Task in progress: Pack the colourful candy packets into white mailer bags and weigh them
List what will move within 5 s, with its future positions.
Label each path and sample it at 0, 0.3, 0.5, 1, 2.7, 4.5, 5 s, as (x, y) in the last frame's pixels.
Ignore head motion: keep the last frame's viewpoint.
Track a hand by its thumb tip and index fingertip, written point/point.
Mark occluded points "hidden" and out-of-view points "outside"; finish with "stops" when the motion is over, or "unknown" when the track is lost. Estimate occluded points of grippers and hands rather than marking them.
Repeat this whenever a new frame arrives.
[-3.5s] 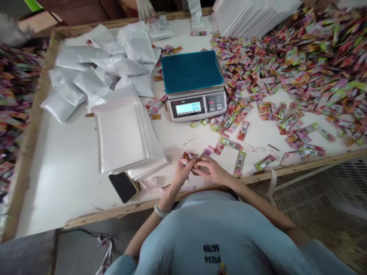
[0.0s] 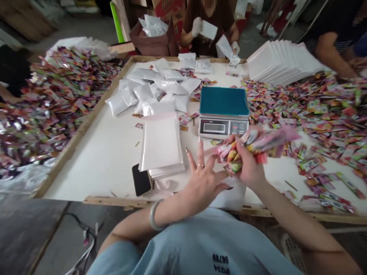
bunch of colourful candy packets: (252, 147) (252, 177) (256, 182) (270, 211) hidden hidden hidden
white bubble mailer: (231, 194) (237, 198) (241, 201) (241, 197) hidden hidden hidden
white bubble mailer: (162, 141) (162, 141) (162, 141) (162, 141) hidden (190, 152) (190, 152)
bunch of colourful candy packets: hidden hidden hidden hidden hidden (219, 172) (226, 176)
right hand: (237, 143)/(224, 136) (236, 181)/(231, 168) (248, 189)/(242, 172) (263, 210)/(251, 195) (247, 150)/(243, 144) (250, 168)/(251, 172) (253, 177)/(252, 172)

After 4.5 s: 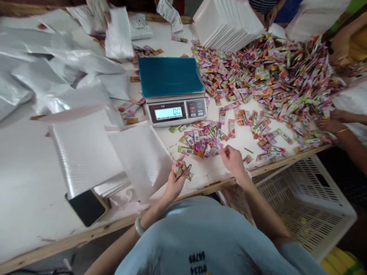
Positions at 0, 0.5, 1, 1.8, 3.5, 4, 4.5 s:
white bubble mailer: (142, 159) (142, 159) (142, 159) (142, 159) (152, 158) (160, 201) (163, 192)
bunch of colourful candy packets: (182, 170) (190, 171) (183, 180) (196, 157) (221, 101) (165, 185) (167, 219)
left hand: (193, 169)/(187, 171) (203, 171)/(197, 172) (196, 181)/(190, 182) (206, 160)/(203, 157) (149, 151)/(147, 150) (152, 210)/(164, 204) (157, 238)/(165, 237)
right hand: (213, 153)/(215, 155) (217, 161)/(216, 156) (208, 135)/(216, 129) (202, 167)/(199, 164) (183, 134)/(180, 130) (177, 182)/(163, 178) (179, 196)/(175, 208)

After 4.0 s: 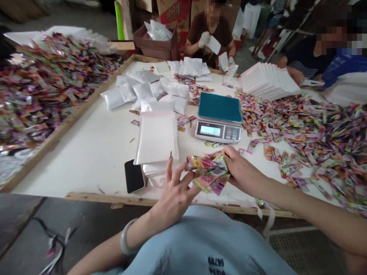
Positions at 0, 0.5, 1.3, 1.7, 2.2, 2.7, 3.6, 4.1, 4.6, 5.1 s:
white bubble mailer: (198, 186) (203, 177) (217, 197) (211, 187) (212, 173) (208, 180) (204, 181) (201, 185) (174, 95) (173, 99)
bunch of colourful candy packets: (209, 171) (206, 196) (210, 204) hidden hidden hidden hidden hidden hidden hidden
left hand: (195, 185)/(206, 184) (199, 204)/(202, 208) (204, 206)/(205, 206) (206, 204)/(209, 189) (208, 166)/(207, 167) (207, 166)/(202, 166) (194, 155)/(206, 155) (197, 173)/(208, 169) (187, 121)/(195, 108) (210, 171)/(212, 171)
right hand: (218, 173)/(210, 166) (218, 183)/(214, 190) (241, 207)/(239, 213) unknown

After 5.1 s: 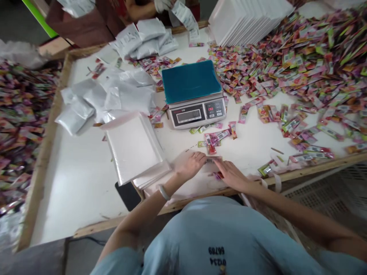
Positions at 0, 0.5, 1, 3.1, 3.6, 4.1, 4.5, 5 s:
white bubble mailer: (133, 147) (133, 147) (133, 147) (133, 147) (133, 147) (170, 153) (185, 166) (220, 167)
bunch of colourful candy packets: (211, 160) (193, 171) hidden (197, 165) (200, 178) (230, 140) (232, 142) (227, 175)
right hand: (224, 171)/(216, 165) (206, 176)/(197, 165) (228, 151)/(228, 148) (214, 154)/(214, 151) (197, 189)/(192, 181) (215, 141)/(220, 139) (223, 135)/(222, 135) (223, 175)/(223, 160)

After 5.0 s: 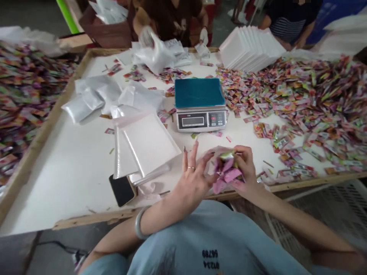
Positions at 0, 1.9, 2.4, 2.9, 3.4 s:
white bubble mailer: (151, 142) (185, 147) (194, 154) stops
bunch of colourful candy packets: hidden hidden (220, 159) (216, 174) (209, 182)
left hand: (211, 178)/(217, 176) (169, 139)/(178, 125) (224, 165)/(223, 162) (222, 169)/(220, 169) (220, 179)/(218, 176)
right hand: (223, 171)/(223, 159) (234, 115)/(239, 108) (243, 163)/(249, 161) (224, 182)/(224, 186) (237, 175)/(235, 177)

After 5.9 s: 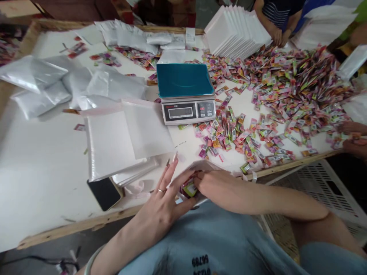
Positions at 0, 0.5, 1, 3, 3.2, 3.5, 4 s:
white bubble mailer: (198, 177) (196, 173) (188, 170) (195, 173) (190, 172) (191, 174) (191, 171)
bunch of colourful candy packets: (190, 187) (190, 180) (188, 172) hidden (181, 183) (187, 174) (188, 171)
small handful of candy packets: hidden (230, 126) (240, 141) hidden hidden hidden hidden
left hand: (183, 202)/(197, 199) (183, 198)/(188, 196) (168, 183)/(184, 175) (181, 192)/(193, 157) (172, 191)/(180, 157) (170, 191)/(177, 159) (174, 187)/(180, 156)
right hand: (202, 195)/(197, 201) (221, 126)/(227, 126) (237, 129)/(234, 131) (176, 188)/(150, 176) (195, 193)/(176, 185) (210, 132)/(216, 130) (214, 137)/(214, 136)

